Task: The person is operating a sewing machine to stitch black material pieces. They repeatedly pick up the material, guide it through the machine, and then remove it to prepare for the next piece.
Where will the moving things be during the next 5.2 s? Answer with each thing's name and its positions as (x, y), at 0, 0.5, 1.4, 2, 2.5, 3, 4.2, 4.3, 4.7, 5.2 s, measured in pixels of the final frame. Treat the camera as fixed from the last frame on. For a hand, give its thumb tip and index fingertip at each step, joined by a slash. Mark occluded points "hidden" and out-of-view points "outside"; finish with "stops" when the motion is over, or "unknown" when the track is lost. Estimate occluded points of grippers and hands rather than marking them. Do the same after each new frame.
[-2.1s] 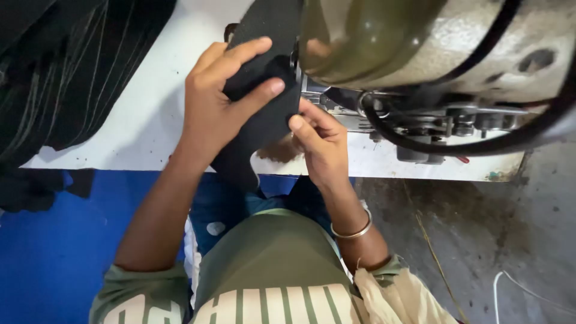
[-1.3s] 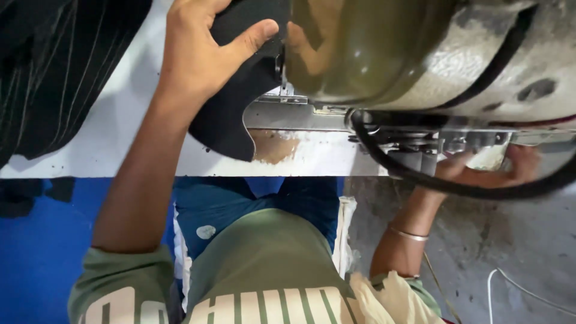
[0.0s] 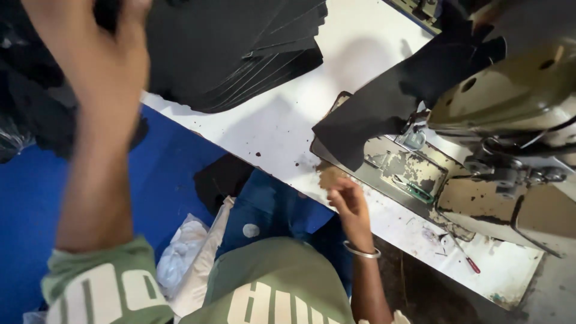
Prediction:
black fabric shoe-upper piece: hidden (308, 163) (306, 184) (313, 191) (300, 191) (309, 191) (358, 159) (361, 154) (355, 140) (349, 138)
left hand: (127, 24)/(112, 2) (295, 207)/(290, 180) (306, 219)/(303, 212) (322, 233)/(327, 217) (314, 235)/(311, 227) (318, 238)/(312, 229) (391, 141)/(390, 111) (390, 136)/(393, 108) (385, 115)/(384, 84) (380, 102)/(367, 77)
right hand: (338, 192)/(341, 181) (339, 194)/(354, 182) (320, 222)/(322, 216) (343, 211)/(345, 205) (329, 211)/(338, 199) (333, 223)/(333, 215) (387, 166)/(380, 148) (388, 163)/(380, 145) (383, 154)/(390, 154) (379, 148)/(388, 167)

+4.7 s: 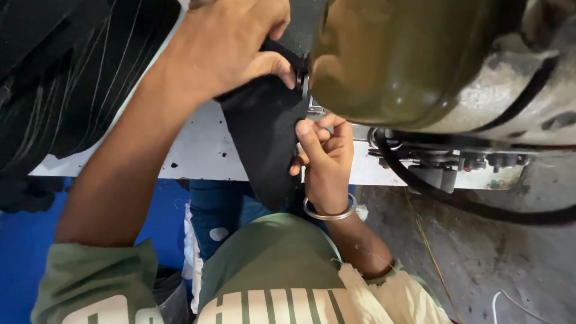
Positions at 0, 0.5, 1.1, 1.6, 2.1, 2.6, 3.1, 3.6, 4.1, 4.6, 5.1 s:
black fabric shoe-upper piece: (263, 126) (263, 119) (289, 125) (272, 125) (270, 114) (271, 118) (287, 126) (286, 129) (304, 157) (288, 139) (290, 142)
left hand: (288, 75)/(263, 35) (278, 54)/(245, 28) (297, 128)/(307, 122) (276, 127)/(284, 107) (288, 140)/(282, 116) (278, 134)/(260, 95) (300, 64)/(290, 37) (268, 111)/(264, 91) (288, 125)/(297, 138) (273, 146)/(279, 136) (292, 73)/(273, 49)
right hand: (306, 127)/(316, 119) (304, 115)/(324, 132) (318, 172)/(325, 148) (344, 179)/(329, 151) (343, 168)/(318, 138) (324, 159)/(288, 141) (327, 154)/(294, 125) (309, 169)/(307, 166) (355, 173)/(332, 159) (319, 125)/(296, 121) (316, 121)/(279, 111)

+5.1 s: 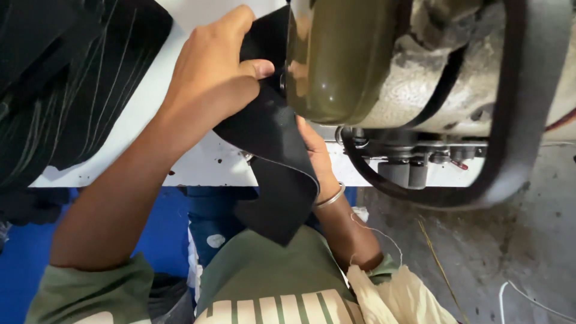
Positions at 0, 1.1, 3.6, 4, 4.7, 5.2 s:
black fabric shoe-upper piece: (275, 135) (245, 138) (210, 133) stops
black fabric shoe-upper piece: hidden hidden hidden (128, 160) (240, 168) (243, 190)
right hand: (300, 113)/(262, 105) (289, 124)/(284, 132) (250, 198)/(247, 177) (273, 186)/(265, 147) (265, 203)/(259, 189) (263, 206)/(266, 200)

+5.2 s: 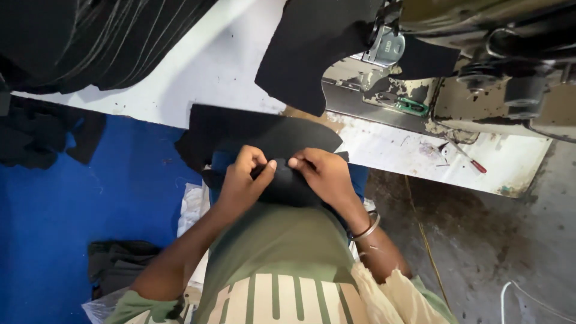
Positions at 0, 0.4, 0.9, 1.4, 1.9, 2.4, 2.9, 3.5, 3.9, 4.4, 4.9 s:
black fabric shoe-upper piece: (275, 144) (272, 148) (274, 153) (307, 169) (319, 83) (306, 59) (320, 34) (328, 82) (316, 63) (313, 53) (323, 56)
left hand: (274, 166)/(264, 159) (285, 185)/(279, 170) (287, 185)/(279, 177) (322, 145)/(320, 124) (356, 40)/outside outside (267, 47)/(257, 28) (332, 79)/(336, 76) (303, 40)/(335, 57) (333, 81)/(329, 67) (338, 58)/(323, 11)
right hand: (292, 164)/(296, 159) (295, 161)/(307, 156) (297, 180)/(298, 172) (336, 161)/(334, 137) (362, 85)/(350, 65) (351, 64)/(366, 73) (351, 148)/(367, 84) (342, 124)/(356, 106) (360, 142)/(353, 99) (353, 124)/(335, 95) (367, 104)/(326, 86)

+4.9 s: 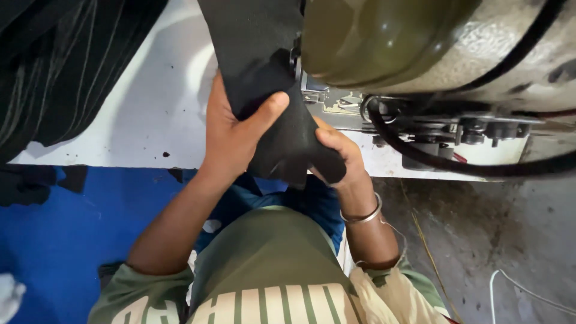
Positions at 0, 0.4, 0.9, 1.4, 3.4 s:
black fabric shoe-upper piece: (270, 95) (278, 109) (273, 102) (302, 126) (249, 125)
left hand: (281, 100)/(257, 57) (277, 40)/(259, 14) (238, 43)/(248, 36) (285, 100)/(295, 110) outside
right hand: (324, 131)/(286, 114) (318, 120)/(283, 97) (299, 147)/(301, 122) (343, 150)/(331, 143) (301, 98)/(292, 102)

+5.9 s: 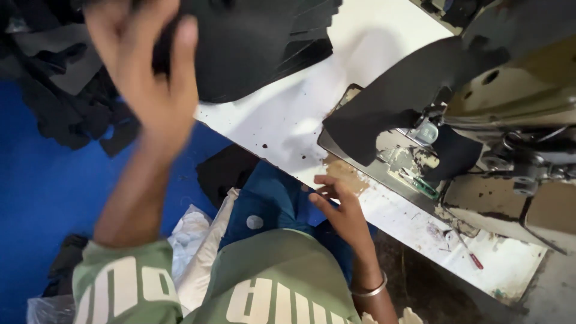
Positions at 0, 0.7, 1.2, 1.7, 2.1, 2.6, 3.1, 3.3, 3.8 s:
black fabric shoe-upper piece: hidden (328, 137) (326, 177) (304, 232) (277, 300) (337, 206) (323, 204) (317, 201) (318, 199)
left hand: (199, 59)/(175, 36) (311, 175)/(312, 139) (281, 219)/(298, 219) unknown
right hand: (313, 199)/(318, 178) (356, 170)/(387, 150) (357, 219)/(351, 193) unknown

